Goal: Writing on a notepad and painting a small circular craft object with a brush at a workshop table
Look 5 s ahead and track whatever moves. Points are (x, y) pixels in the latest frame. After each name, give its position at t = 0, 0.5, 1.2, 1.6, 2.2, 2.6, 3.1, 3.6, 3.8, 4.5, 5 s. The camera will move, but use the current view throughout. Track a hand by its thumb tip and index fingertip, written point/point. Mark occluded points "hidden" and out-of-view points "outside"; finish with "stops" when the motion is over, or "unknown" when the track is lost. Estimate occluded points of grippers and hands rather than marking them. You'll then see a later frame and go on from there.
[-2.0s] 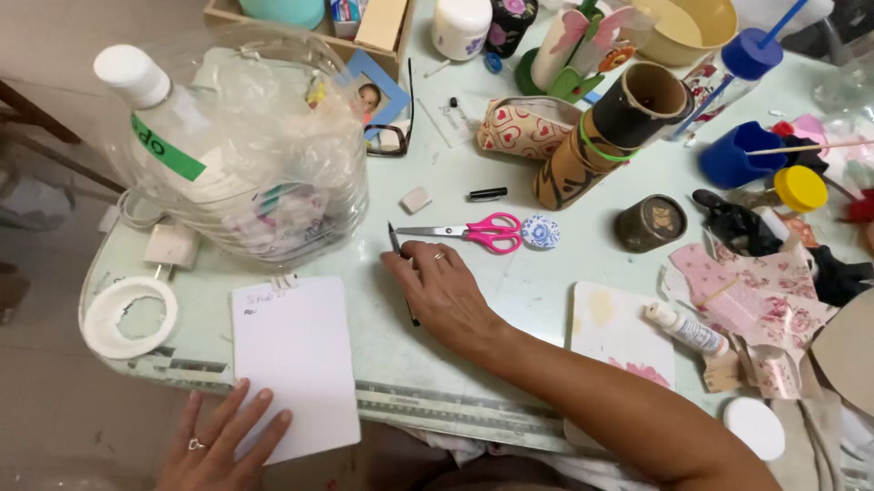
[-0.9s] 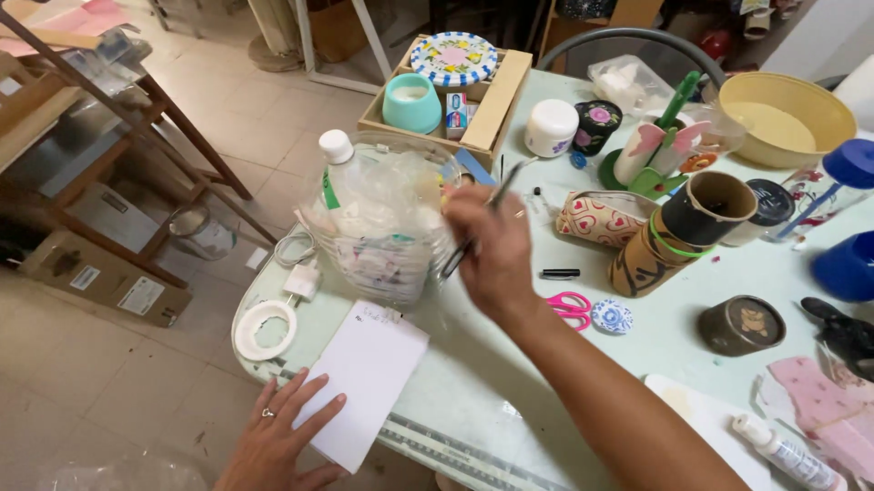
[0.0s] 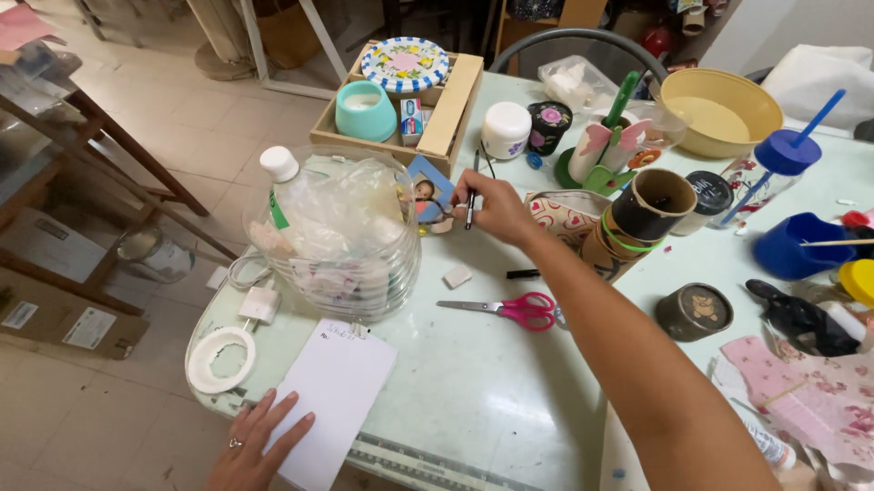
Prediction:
black pen: (472, 191) (507, 171) (508, 221) (560, 305) (501, 322) stops
dark-framed eyeglasses: (440, 207) (460, 181) (460, 234) (467, 238) stops
small white eraser: (457, 276) (457, 276) (457, 276) (457, 276) (465, 282) (557, 205) hidden hidden hidden hidden hidden
small white paint bottle: (765, 439) (765, 439) (765, 439) (765, 439) (765, 439) (765, 439) (765, 439) (750, 439) (738, 441) (749, 469) (761, 487)
left hand: outside/(311, 416) (336, 488)/(320, 407) (353, 460)/(335, 383) (415, 400)/(421, 366) (461, 297)/(467, 275) (560, 224)/(564, 202) (571, 199)/(580, 189) (724, 435)/(738, 413) (722, 442)/(744, 420) (710, 453)/(727, 417) (704, 443)/(725, 413)
right hand: (457, 214)/(465, 203) (488, 193)/(494, 184) (489, 224)/(489, 212) (579, 308)/(541, 290) (517, 335)/(506, 317) (636, 476)/(610, 429) outside unknown

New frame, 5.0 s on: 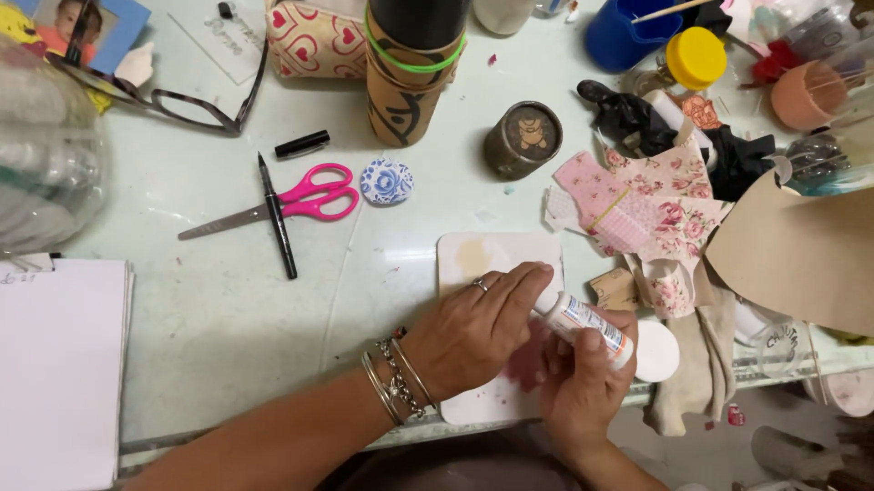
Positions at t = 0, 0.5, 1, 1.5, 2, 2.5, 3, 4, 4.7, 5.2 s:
small white paint bottle: (584, 325) (590, 270) (568, 251) (567, 251) (570, 251) (573, 259) (528, 314) (455, 213) stops
white round craft disc: (654, 351) (654, 351) (654, 351) (654, 351) (654, 351) (654, 351) (654, 351) (669, 334) (524, 295) (488, 279)
wooden paintbrush: (672, 10) (672, 10) (672, 10) (672, 10) (672, 10) (672, 10) (672, 10) (672, 10) (672, 10) outside
left hand: (527, 309)/(546, 269) (503, 298)/(538, 284) (496, 279)/(518, 273) (495, 280)/(517, 272) (500, 273)/(527, 268) (532, 304)/(558, 275) (545, 344)/(531, 284) (495, 257)/(435, 190) (525, 307)/(513, 291) (491, 287)/(484, 267)
right hand: (595, 331)/(589, 323) (603, 273)/(581, 250) (574, 245)/(563, 234) (568, 245)/(561, 232) (598, 235)/(582, 209) (614, 249)/(580, 235) (565, 289)/(529, 282) (631, 362)/(700, 318) (781, 25)/(762, 45) outside

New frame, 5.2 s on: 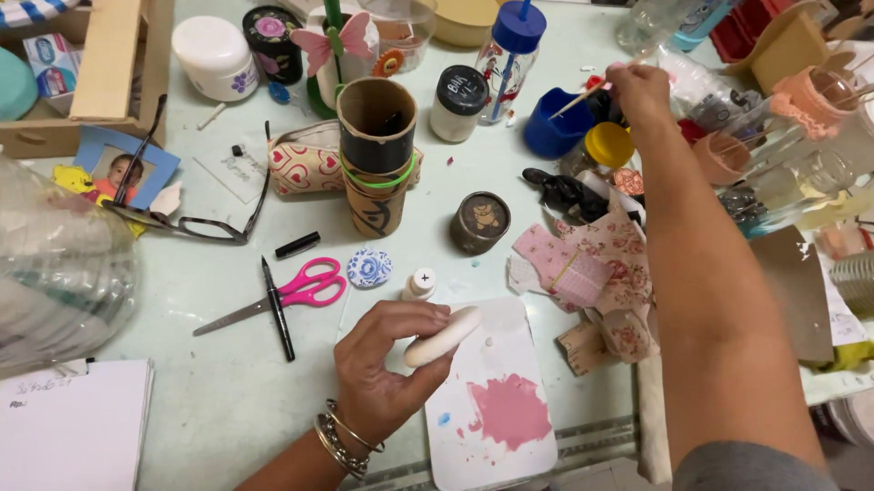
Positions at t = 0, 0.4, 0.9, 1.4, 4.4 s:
white round craft disc: (442, 337) (432, 332) (416, 320) (384, 301) (390, 320)
wooden paintbrush: (594, 90) (603, 80) (611, 80) (609, 81) outside
left hand: (447, 343)/(437, 328) (442, 333)/(426, 324) (422, 325)/(401, 316) (395, 306)/(370, 305) (404, 321)/(372, 310)
right hand: (610, 65)/(610, 76) (610, 69)/(604, 76) (615, 73)/(608, 78) (612, 76)/(604, 88) outside

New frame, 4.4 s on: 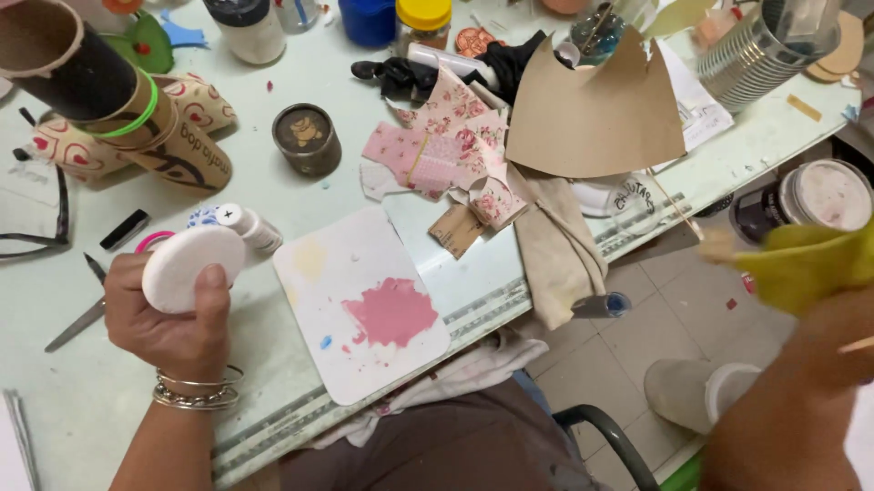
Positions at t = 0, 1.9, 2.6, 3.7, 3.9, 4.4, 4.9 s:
white round craft disc: (193, 267) (220, 284) (261, 286) (292, 265) (269, 255) (308, 274) (305, 273)
wooden paintbrush: (858, 346) outside (581, 278) (584, 222) (477, 188) (421, 198) (422, 206)
green cloth rag: (806, 266) (469, 242) stops
left hand: (209, 264)/(174, 264) (244, 285)/(234, 287) (277, 283)/(249, 280) (293, 273)/(284, 260) (277, 265)/(275, 255) (309, 280)/(303, 284) (305, 280)/(300, 286)
right hand: (868, 252)/(841, 270) outside (537, 257)/(524, 254) (504, 198)/(503, 207) (406, 192)/(407, 176) (369, 234)/(371, 239) (370, 240)/(376, 249)

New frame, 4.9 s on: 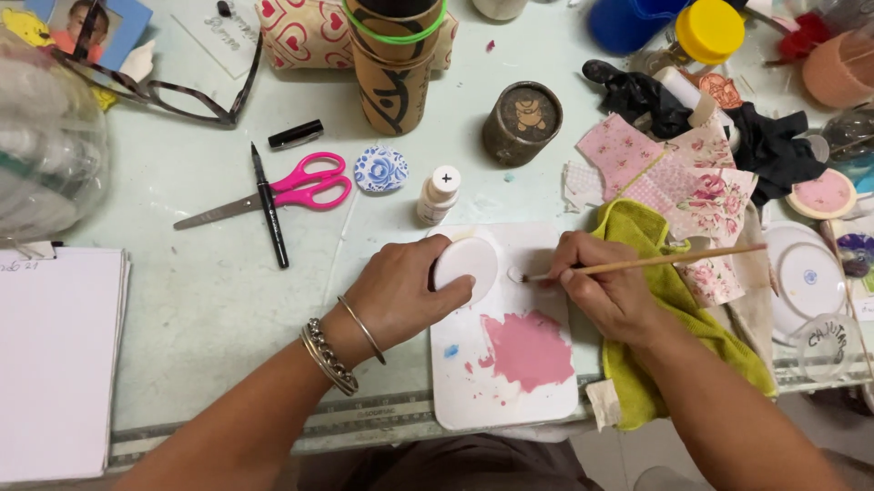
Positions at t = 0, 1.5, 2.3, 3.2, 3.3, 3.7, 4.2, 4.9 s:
white round craft disc: (466, 269) (492, 268) (484, 258) (476, 248) stops
wooden paintbrush: (645, 262) (610, 356) (667, 352) (627, 368) (614, 376) (586, 362) (637, 364) (641, 359)
left hand: (471, 279)/(449, 277) (497, 285)/(479, 282) (494, 273)/(478, 276) (486, 261)/(482, 248) (487, 262)/(483, 247) (486, 261)/(485, 243) (479, 254)/(492, 240) (477, 252)/(492, 248)
right hand: (561, 269)/(553, 277) (543, 320)/(557, 311) (571, 298)/(573, 298) (555, 326)/(564, 322) (546, 339)/(552, 333) (528, 333)/(536, 329) (585, 333)/(591, 327) (573, 323)/(583, 322)

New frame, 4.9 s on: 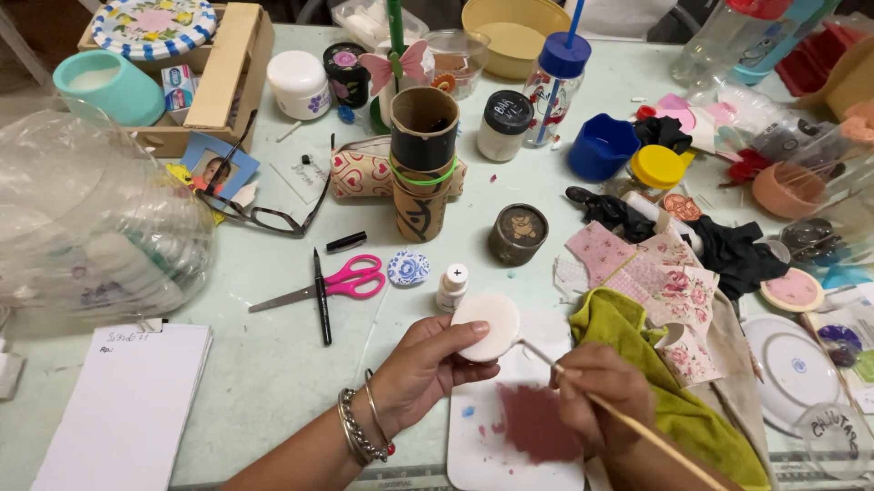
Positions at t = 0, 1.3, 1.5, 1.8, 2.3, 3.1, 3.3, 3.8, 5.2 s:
white round craft disc: (485, 326) (486, 326) (491, 331) (495, 337) (494, 334) (496, 332) (495, 333) (500, 345) (485, 324)
wooden paintbrush: (624, 417) (691, 338) (657, 391) (598, 425) (595, 425) (670, 396) (636, 426) (639, 410) (607, 418)
left hand: (484, 327)/(499, 326) (489, 336)/(480, 319) (490, 337)/(492, 324) (500, 344)/(496, 332) (485, 348)/(493, 328) (492, 348)/(495, 328) (489, 347)/(495, 330) (503, 356)/(501, 334) (489, 332)/(487, 313)
right hand: (566, 388)/(573, 385) (593, 317)/(596, 323) (575, 348)/(581, 345) (543, 394)/(538, 379) (544, 396)/(543, 390) (574, 353)/(578, 354) (566, 398)/(572, 385) (567, 373)/(574, 365) (551, 387)/(553, 384)

